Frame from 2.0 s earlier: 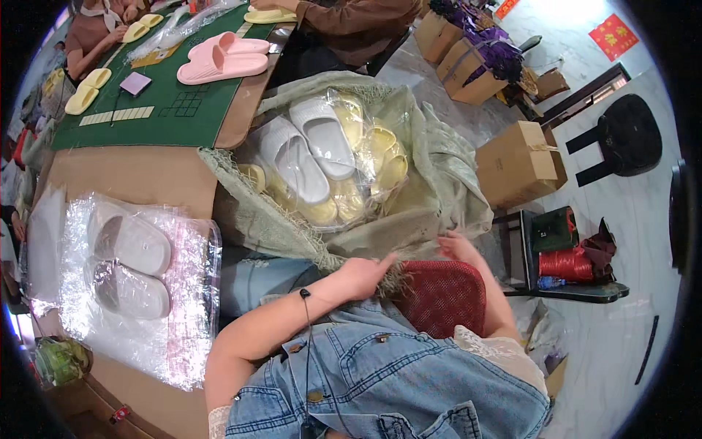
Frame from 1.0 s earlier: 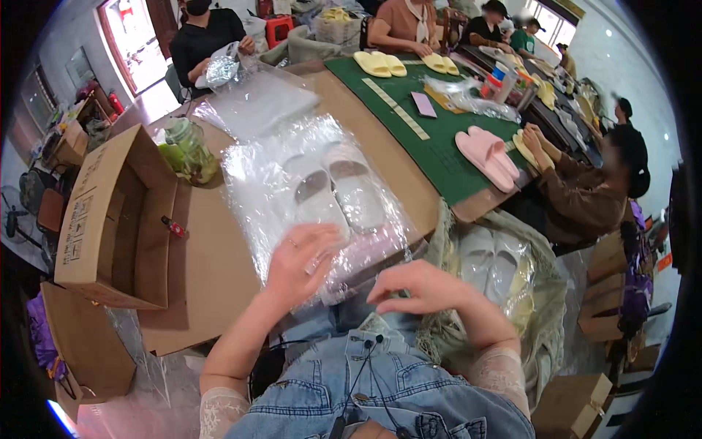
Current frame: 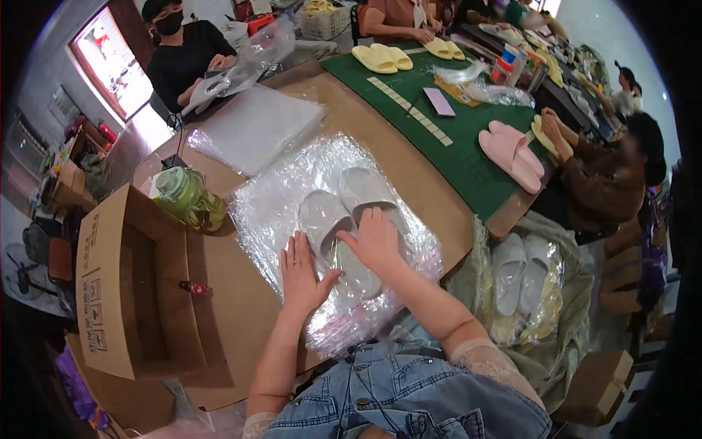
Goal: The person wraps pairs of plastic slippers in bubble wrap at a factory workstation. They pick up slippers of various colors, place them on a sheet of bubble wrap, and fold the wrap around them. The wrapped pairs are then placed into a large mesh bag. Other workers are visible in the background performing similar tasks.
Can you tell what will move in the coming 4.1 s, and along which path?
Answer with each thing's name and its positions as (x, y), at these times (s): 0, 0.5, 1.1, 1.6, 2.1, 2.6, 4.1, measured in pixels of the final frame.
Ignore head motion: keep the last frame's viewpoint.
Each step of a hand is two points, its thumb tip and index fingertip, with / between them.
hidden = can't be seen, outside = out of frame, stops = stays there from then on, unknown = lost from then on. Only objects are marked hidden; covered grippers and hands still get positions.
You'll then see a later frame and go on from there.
bagged pair of light grey slippers: (351, 228) (374, 235) (536, 305) (548, 309) stops
pair of pink slippers: (511, 155) (511, 155) (511, 155) (511, 155) (502, 152) (490, 180) (405, 248)
left hand: (341, 272)/(300, 236) (315, 260)/(290, 230) (309, 255)/(289, 230) (311, 265)/(293, 236) (320, 272)/(297, 245) (329, 270)/(297, 226) (340, 276)/(319, 245)
right hand: (340, 234)/(363, 222) (368, 228)/(374, 225) (543, 313)/(539, 320) (556, 275)/(572, 271) (511, 147)/(513, 142) (493, 172)/(496, 175) (413, 251)/(416, 246)

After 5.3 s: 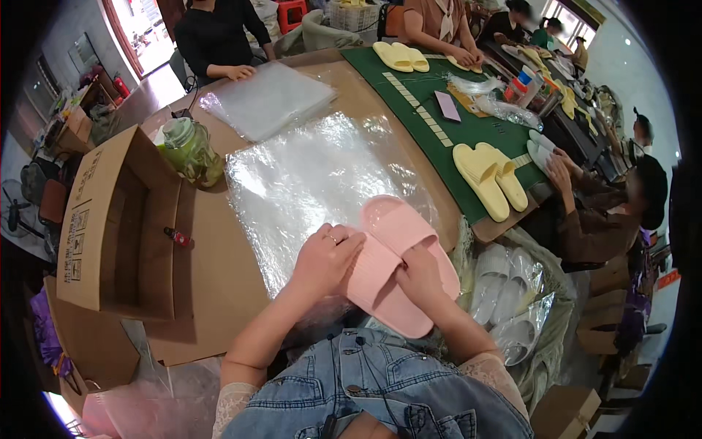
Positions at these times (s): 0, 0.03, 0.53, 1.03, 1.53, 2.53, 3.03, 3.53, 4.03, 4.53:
pair of pink slippers: (395, 263) (393, 261) (333, 196) (330, 203) stops
large green woven sack: (513, 313) (513, 313) (513, 313) (513, 313) (513, 313) (513, 313) (499, 311) stops
left hand: (356, 248)/(361, 236) (358, 250)/(363, 237) (358, 273)/(366, 257) (333, 239)/(321, 201) (314, 233)/(298, 195) (301, 223)/(285, 193) (300, 223)/(286, 194) (301, 223)/(288, 193) (302, 225)/(289, 194) (309, 226)/(292, 195)
right hand: (395, 268)/(400, 263) (391, 265)/(397, 260) (338, 205)/(344, 195) (329, 241)/(339, 213) (409, 233)/(416, 217) (471, 267)/(496, 251) (420, 313)/(437, 314) (411, 323)/(427, 315) (414, 294)/(417, 294) (394, 241)/(400, 231)

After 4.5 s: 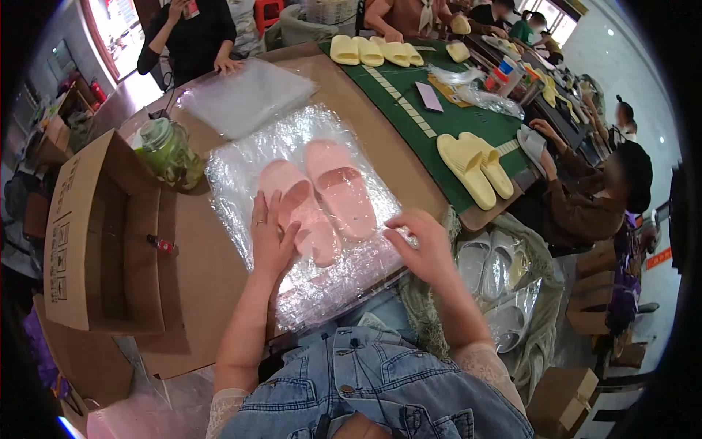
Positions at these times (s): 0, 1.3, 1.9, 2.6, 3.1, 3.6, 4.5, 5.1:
pair of pink slippers: (318, 201) (499, 271) (461, 260) (449, 268) stops
pair of yellow slippers: (474, 167) (474, 167) (474, 167) (473, 166) (457, 172) (445, 195) (373, 278) (324, 207)
clear plastic bag: (310, 216) (497, 279) (461, 272) (454, 274) stops
left hand: (296, 224)/(277, 193) (276, 215)/(261, 194) (273, 216)/(261, 195) (281, 222)/(265, 200) (291, 223)/(271, 201) (316, 270)/(311, 231) (304, 230)/(310, 211) (353, 263)/(363, 233)
right hand: (386, 235)/(391, 225) (491, 275)/(496, 272) (438, 254)/(442, 252) (480, 198)/(485, 196) (462, 170)/(469, 169) (447, 186)/(459, 189) (388, 279)/(386, 266) (327, 223)/(335, 219)

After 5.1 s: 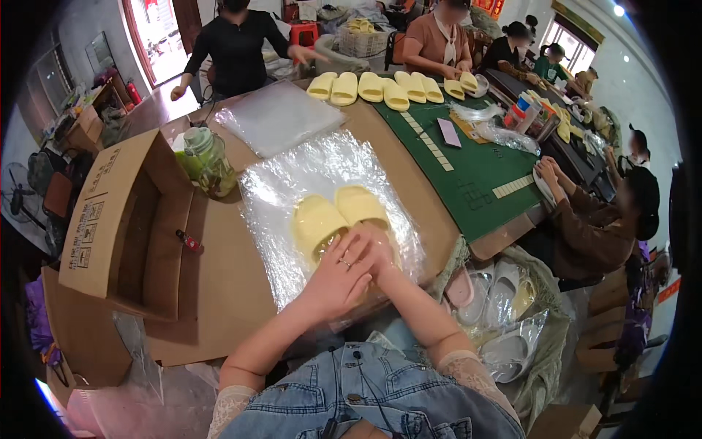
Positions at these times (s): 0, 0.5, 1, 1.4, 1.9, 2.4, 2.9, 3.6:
pair of yellow slippers: (342, 227) (334, 215) (334, 216) (335, 215) (337, 221) (337, 221) (335, 218) (417, 274)
clear plastic bag: (329, 225) (327, 226) (328, 228) (324, 227) (329, 232) (329, 232) (331, 230) (426, 281)
left hand: (364, 277)/(375, 250) (344, 254)/(346, 220) (332, 250)/(330, 222) (333, 250)/(331, 226) (323, 249)/(323, 224) (320, 245)/(312, 213) (322, 251)/(313, 216) (305, 232)/(289, 204)
right hand: (345, 242)/(352, 239) (337, 211)/(336, 212) (334, 213)/(348, 210) (357, 262)/(357, 234) (376, 259)/(374, 241) (379, 264)/(386, 253) (330, 216)/(347, 213) (414, 281)/(424, 279)

